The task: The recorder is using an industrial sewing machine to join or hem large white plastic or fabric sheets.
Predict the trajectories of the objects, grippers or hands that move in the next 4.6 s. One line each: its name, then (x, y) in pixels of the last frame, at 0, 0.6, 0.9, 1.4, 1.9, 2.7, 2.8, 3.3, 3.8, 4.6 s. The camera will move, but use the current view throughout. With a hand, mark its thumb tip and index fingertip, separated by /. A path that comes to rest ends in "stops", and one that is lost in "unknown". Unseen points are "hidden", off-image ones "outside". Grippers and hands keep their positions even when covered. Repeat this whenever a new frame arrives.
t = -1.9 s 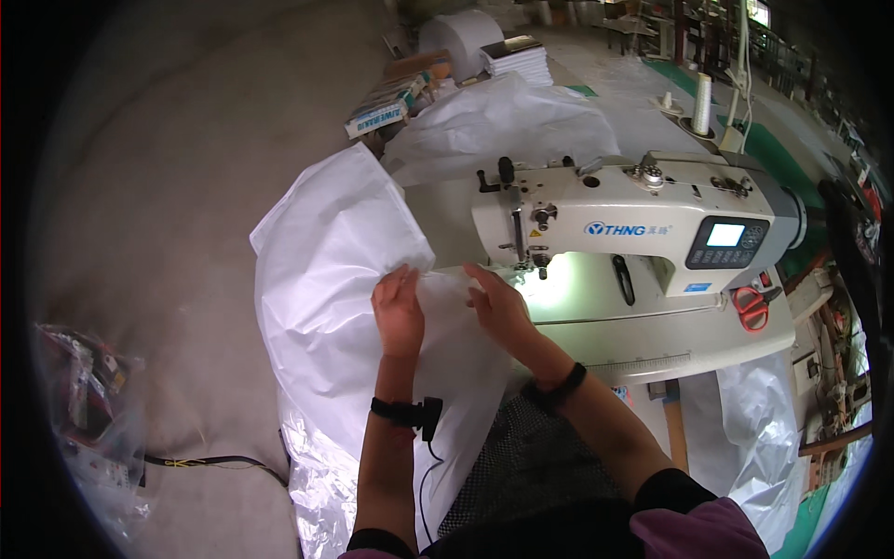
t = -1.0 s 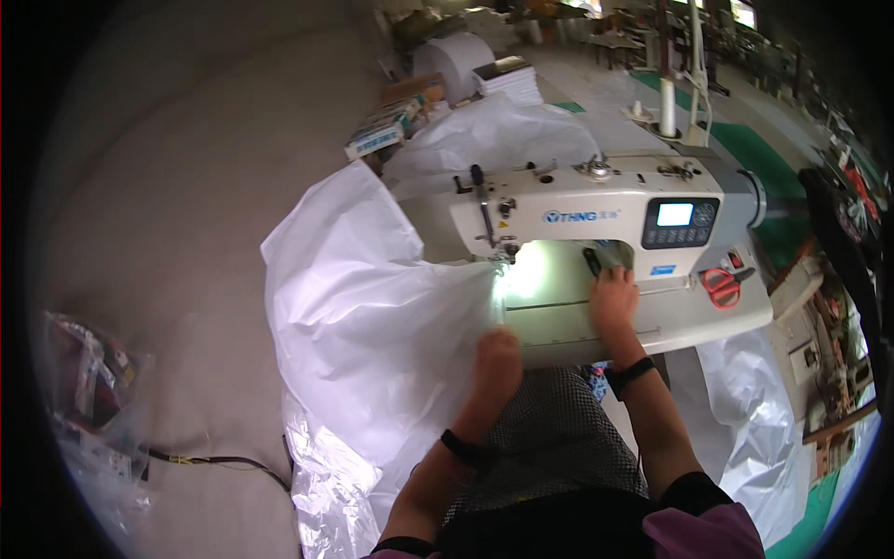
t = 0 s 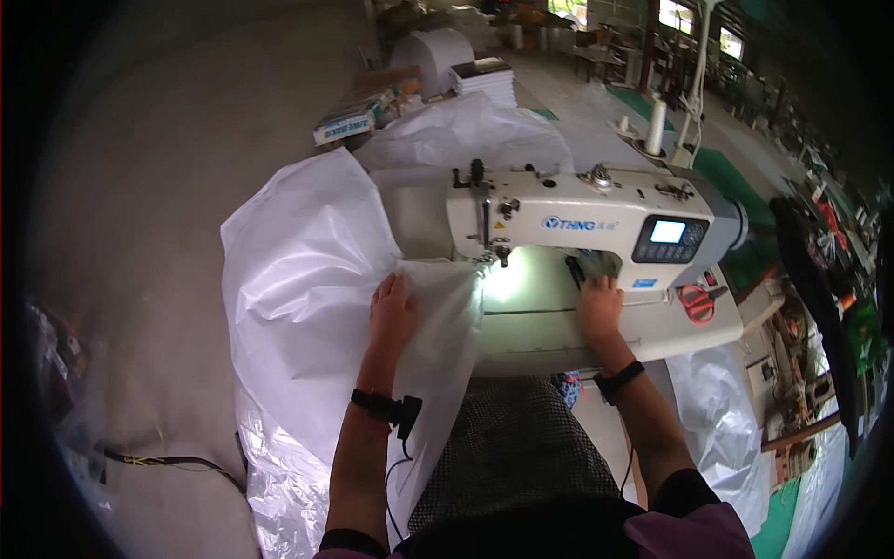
large white plastic sheet: (328, 286) (335, 273) (338, 270) (321, 295) (320, 297) (317, 305) (319, 308) (325, 352) (327, 341) (499, 389)
black thread snips: (576, 271) (576, 271) (576, 269) (559, 281) (471, 279) (485, 290) (510, 299) (435, 423) (378, 393) (623, 421)
left hand: (415, 296)/(405, 274) (446, 288)/(455, 276) (444, 285)/(454, 272) (425, 292)/(427, 281) (424, 293)/(427, 285) (427, 308)/(430, 306) (444, 339)/(446, 336) (443, 431)/(457, 427) (384, 391)/(386, 396) (593, 426)/(582, 429)
right hand: (582, 291)/(591, 285) (580, 291)/(582, 282) (575, 289)/(580, 279) (557, 295)/(562, 290) (479, 296)/(482, 290) (490, 314)/(496, 306) (503, 314)/(514, 309) (444, 434)/(450, 385) (432, 337)/(429, 336) (620, 405)/(613, 386)

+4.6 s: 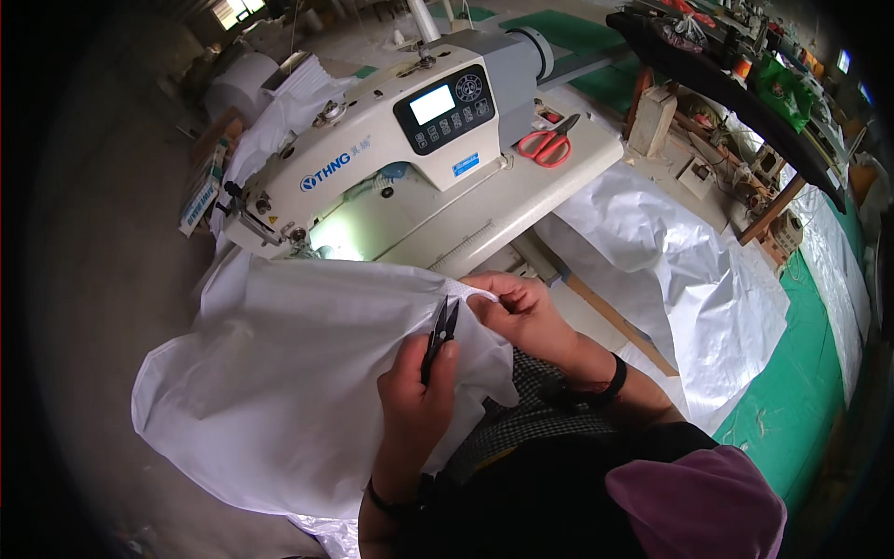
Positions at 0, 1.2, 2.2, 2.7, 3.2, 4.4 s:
large white plastic sheet: (300, 370) (213, 484) stops
black thread snips: (440, 337) (289, 500) (293, 493) (292, 488) (289, 486) (285, 480)
left hand: (449, 347)/(445, 356) (297, 502)/(310, 503) (303, 494)/(306, 495) (303, 489)/(299, 491) (297, 489)/(298, 492) (294, 487)/(282, 491)
right hand: (472, 308)/(452, 294) (268, 477)/(249, 469) (282, 477)/(261, 458) (281, 474)/(261, 457) (278, 478)/(260, 464) (287, 474)/(268, 461)

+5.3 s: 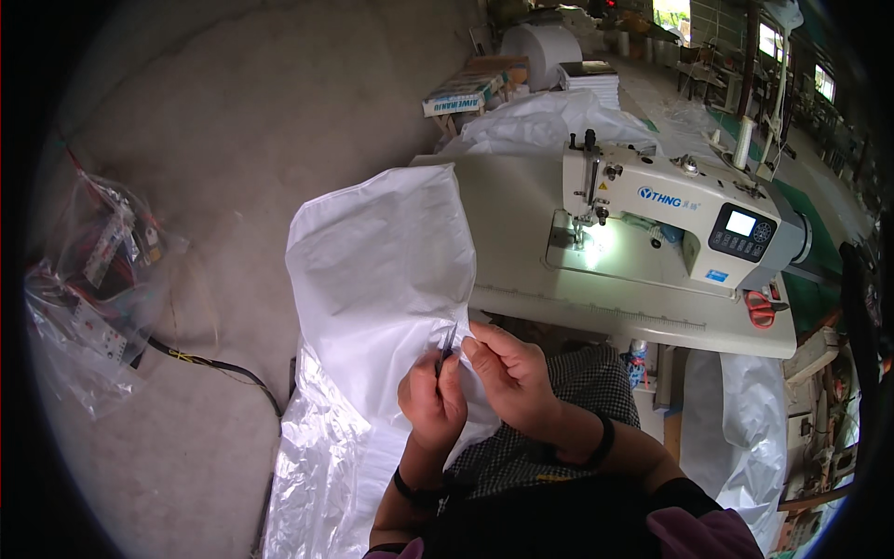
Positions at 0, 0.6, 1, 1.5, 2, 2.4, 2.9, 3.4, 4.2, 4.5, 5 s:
large white plastic sheet: (380, 286) (379, 291) (379, 291) (376, 299) (406, 299) (403, 304) (409, 302) (420, 289) (439, 251) (446, 237) (449, 235)
black thread snips: (446, 349) (439, 358) (442, 354) (434, 347) (466, 348) (452, 339) (451, 347) (619, 282) (657, 277) stops
left hand: (449, 358)/(441, 354) (419, 363)/(445, 385) (440, 363)/(453, 378) (455, 340)/(447, 344) (483, 351)/(479, 365) (469, 344)/(466, 358) (468, 350)/(470, 361) (625, 291)/(607, 284) (557, 243)/(548, 223) (557, 250)/(549, 229) (563, 246)/(552, 228)
right hand: (469, 348)/(461, 326) (466, 353)/(455, 331) (464, 358)/(454, 339) (471, 349)/(472, 334) (507, 350)/(507, 347) (520, 346)/(519, 348) (513, 334)/(513, 333) (532, 323)/(531, 319) (578, 283)/(581, 272) (555, 303)/(572, 285) (567, 315)/(574, 292)

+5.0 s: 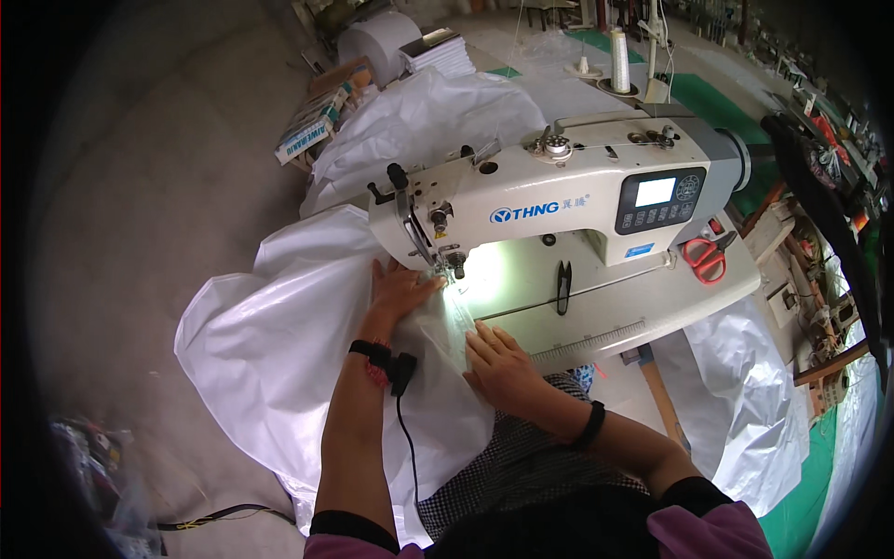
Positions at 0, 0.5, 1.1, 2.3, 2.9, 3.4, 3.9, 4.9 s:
large white plastic sheet: (314, 342) (322, 356) (308, 346) (327, 350) (321, 317) (317, 344) (268, 319) (322, 364)
left hand: (442, 284)/(425, 262) (433, 339)/(422, 319) (374, 312)/(366, 289) (359, 412)/(339, 391) (329, 326)/(322, 303) (317, 402)/(302, 381) (239, 468)/(190, 413) (425, 464)/(418, 457)
right hand: (473, 374)/(471, 344) (501, 381)/(484, 352) (463, 361)/(453, 336) (465, 452)/(472, 420) (404, 437)/(380, 441) (384, 432)/(376, 421) (339, 428)/(334, 417) (441, 426)/(439, 426)

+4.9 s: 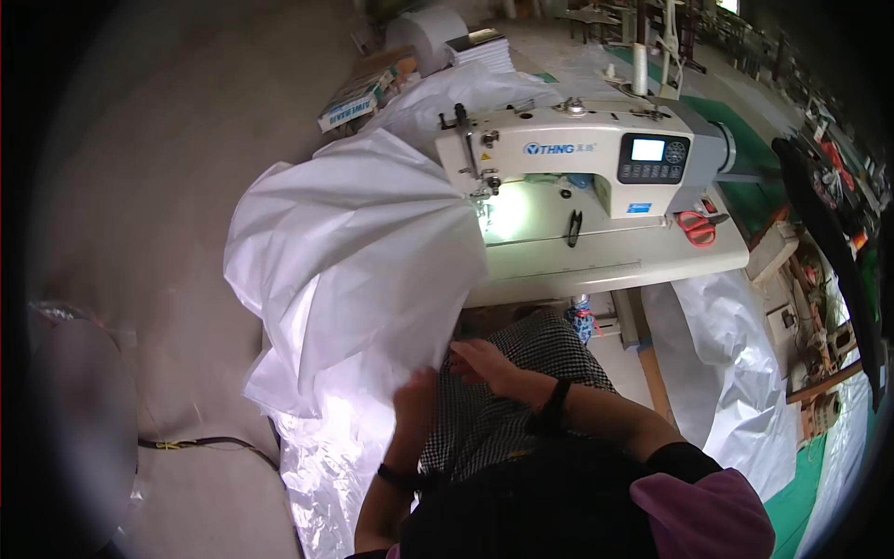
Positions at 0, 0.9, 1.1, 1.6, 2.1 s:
large white plastic sheet: (356, 273) (373, 270) (371, 268) (366, 265) (361, 252)
left hand: (432, 383)/(427, 376) (361, 293)/(353, 259) (358, 299)/(353, 265) (439, 295)/(451, 261) (401, 277)/(399, 253)
right hand: (454, 345)/(450, 350) (470, 336)/(472, 335) (476, 363)/(476, 362) (491, 305)/(485, 281) (485, 296)/(482, 271)

